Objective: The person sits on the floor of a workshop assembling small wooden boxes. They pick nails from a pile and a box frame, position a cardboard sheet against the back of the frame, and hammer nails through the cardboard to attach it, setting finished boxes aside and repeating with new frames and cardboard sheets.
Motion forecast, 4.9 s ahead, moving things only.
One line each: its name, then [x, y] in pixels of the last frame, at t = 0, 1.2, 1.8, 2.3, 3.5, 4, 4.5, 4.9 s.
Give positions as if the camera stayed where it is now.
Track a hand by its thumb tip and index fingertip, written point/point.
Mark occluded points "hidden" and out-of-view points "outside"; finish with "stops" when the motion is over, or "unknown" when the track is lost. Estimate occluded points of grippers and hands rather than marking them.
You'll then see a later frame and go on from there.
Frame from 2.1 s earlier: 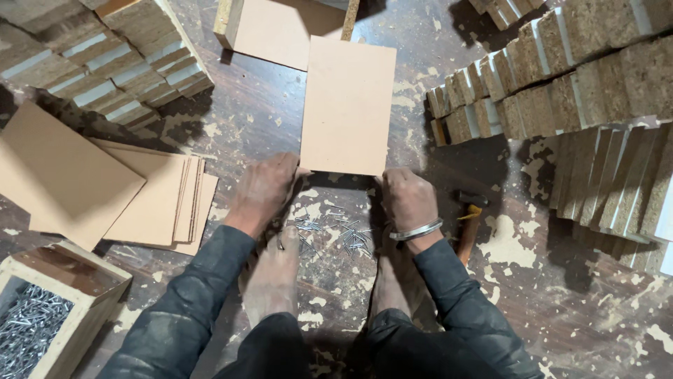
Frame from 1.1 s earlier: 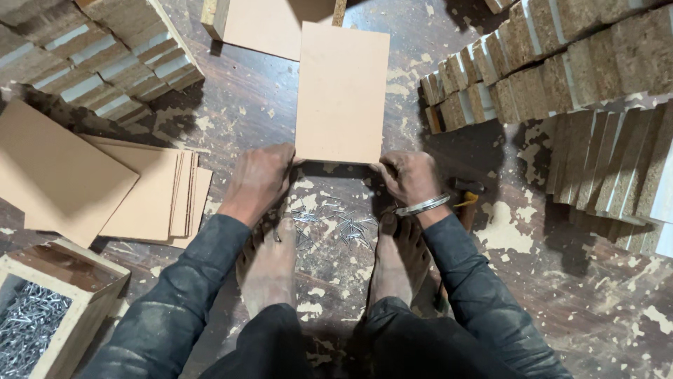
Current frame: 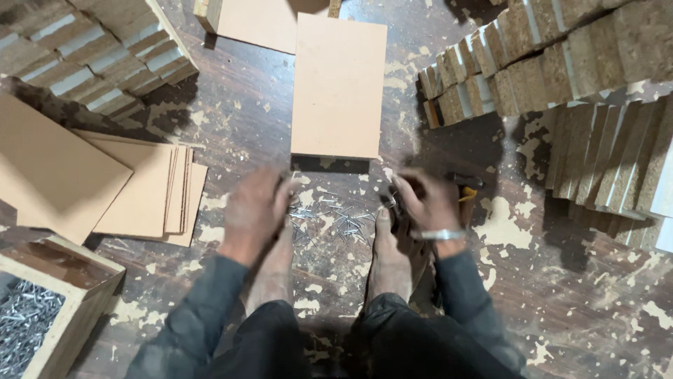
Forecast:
wooden-handled hammer: [463, 216] [458, 250] [449, 249] [445, 249] [410, 215] [421, 221] [428, 216] [428, 169]
left hand: [296, 180]/[286, 174] [344, 202]/[347, 201] [343, 207]/[345, 204] [342, 201]/[345, 190] [364, 165]/[366, 156] [363, 166]/[365, 161] [364, 173]/[360, 151] [297, 167]/[291, 139]
right hand: [389, 173]/[391, 163] [446, 255]/[444, 250] [431, 262]/[430, 255] [430, 270]/[421, 259] [412, 256]/[420, 253] [410, 251]/[415, 244] [421, 233]/[430, 236] [370, 166]/[382, 145]

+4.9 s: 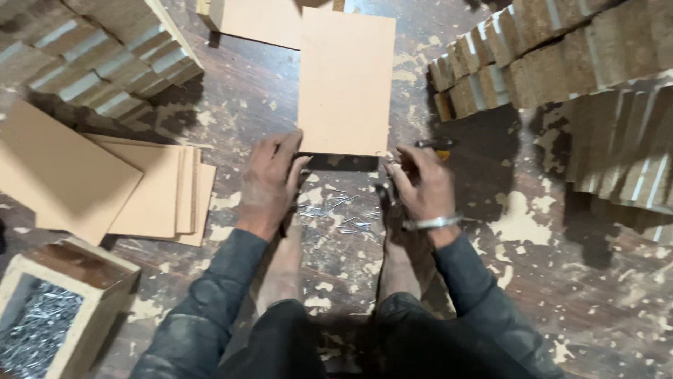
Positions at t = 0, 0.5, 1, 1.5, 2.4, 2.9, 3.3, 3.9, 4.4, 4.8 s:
tan cardboard sheet: [346, 83] [352, 83] [352, 82] [354, 82] [355, 84] [356, 84] [356, 85] [357, 82] [361, 84] [365, 81]
wooden-handled hammer: [442, 160] [442, 160] [442, 160] [442, 160] [453, 208] [447, 201] [457, 203] [424, 191] [446, 195] [469, 222]
left hand: [305, 158]/[299, 129] [301, 151]/[310, 135] [293, 144]/[309, 137] [299, 137]/[300, 143] [297, 144]/[306, 141] [297, 146]/[305, 144] [296, 151]/[305, 145] [300, 147]/[305, 147] [307, 137]/[309, 137] [347, 224]/[340, 199]
right hand: [381, 155]/[395, 132] [376, 141]/[386, 140] [377, 143]/[384, 138] [370, 136]/[377, 129] [449, 238]/[458, 226] [442, 242]/[443, 242] [443, 237]/[443, 234] [427, 223]/[432, 223] [442, 225]/[447, 223] [459, 254]/[453, 266]

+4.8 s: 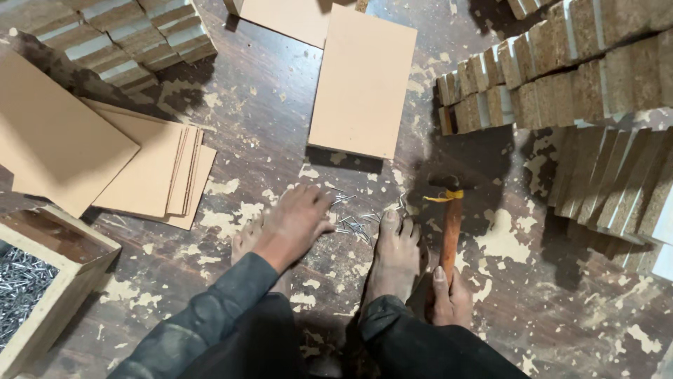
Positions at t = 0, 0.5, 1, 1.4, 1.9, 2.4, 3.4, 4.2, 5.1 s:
tan cardboard sheet: [363, 83] [363, 83] [363, 83] [363, 83] [363, 83] [363, 83] [379, 77] [379, 73] [385, 76]
wooden-handled hammer: [451, 234] [433, 236] [422, 223] [423, 208] [393, 189] [378, 190] [396, 192] [416, 183] [413, 195]
left hand: [332, 223]/[327, 197] [314, 214]/[323, 207] [330, 217]/[341, 204] [322, 177]/[332, 166] [331, 143]/[332, 136] [332, 143]/[334, 133] [331, 144]/[330, 117] [333, 143]/[334, 116] [334, 148]/[330, 105]
right hand: [438, 264]/[430, 276] [423, 265]/[426, 268] [423, 264]/[427, 267] [423, 249]/[427, 256] [400, 231]/[405, 228] [393, 234]/[401, 228] [405, 235]/[408, 231] [420, 222]/[415, 219] [415, 226]/[422, 218]

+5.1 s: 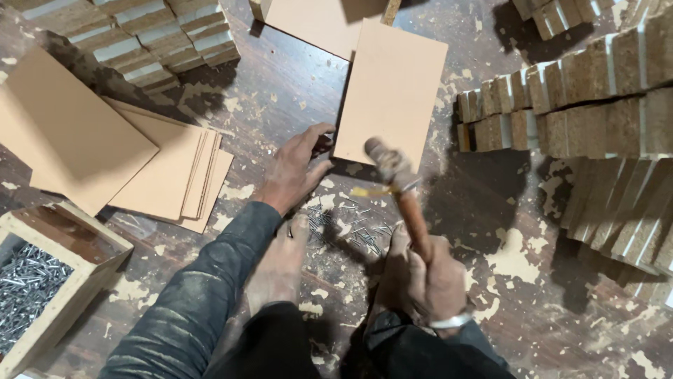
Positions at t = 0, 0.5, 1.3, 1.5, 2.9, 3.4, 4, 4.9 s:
tan cardboard sheet: [390, 95] [399, 99] [386, 216] [426, 177] [374, 136] [372, 131] stops
wooden-handled hammer: [410, 213] [451, 233] [487, 237] stops
white laminated particleboard piece: hidden hidden hidden hidden [639, 268] [371, 204] [361, 197] hidden
left hand: [337, 161]/[335, 120] [366, 167]/[354, 134] [337, 154]/[336, 119] [326, 192]/[319, 162] [332, 170]/[332, 157] [338, 194]/[336, 162] [318, 173]/[320, 154] [314, 187]/[314, 167]
right hand: [411, 243]/[418, 235] [450, 256]/[434, 267] [446, 235]/[444, 223] [445, 218]/[444, 209] [636, 258]/outside [409, 193]/[406, 182] [406, 178]/[390, 178] [381, 194]/[395, 194]

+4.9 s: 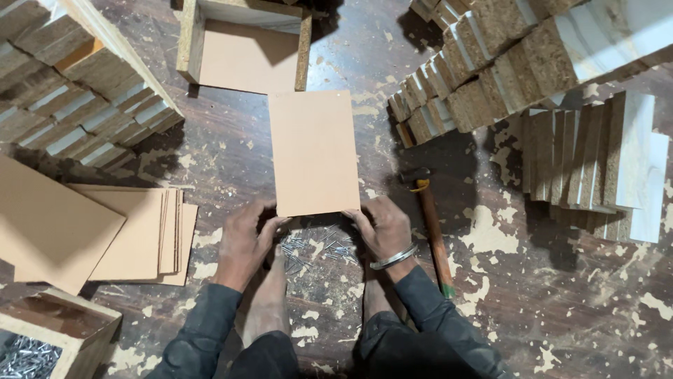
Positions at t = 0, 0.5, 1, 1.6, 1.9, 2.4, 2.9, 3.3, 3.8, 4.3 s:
left hand: [281, 219]/[276, 200] [277, 209]/[270, 204] [272, 210]/[270, 203] [270, 222]/[271, 209] [271, 218]/[274, 207] [275, 211]/[274, 205] [277, 218]/[263, 192] [327, 252]/[336, 239] [334, 250]/[327, 248] [320, 250]/[326, 245]
right hand: [345, 208]/[359, 205] [362, 214]/[361, 208] [357, 209]/[362, 210] [359, 208]/[361, 208] [361, 207]/[362, 207] [363, 206]/[366, 207] [361, 212]/[369, 201] [429, 244]/[449, 230] [420, 257]/[441, 234] [420, 258]/[439, 236]

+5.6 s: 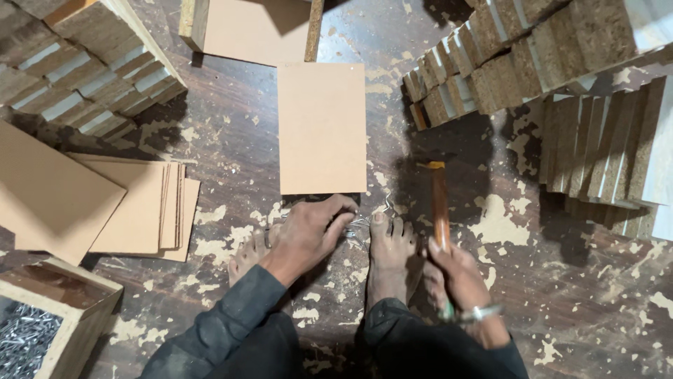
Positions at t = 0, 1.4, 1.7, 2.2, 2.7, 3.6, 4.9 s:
wooden-handled hammer: [441, 221] [433, 238] [418, 237] [453, 211] [452, 215] [452, 215] [455, 238]
left hand: [351, 218]/[351, 210] [352, 187]/[355, 184] [355, 187]/[354, 182] [340, 194]/[331, 173] [283, 207]/[294, 180] [273, 204]/[291, 183] [283, 197]/[290, 186]
right hand: [433, 246]/[425, 255] [429, 269]/[431, 264] [420, 266]/[423, 259] [434, 216]/[444, 208] [371, 197]/[374, 190] [376, 200]/[373, 188] [442, 253]/[440, 245]

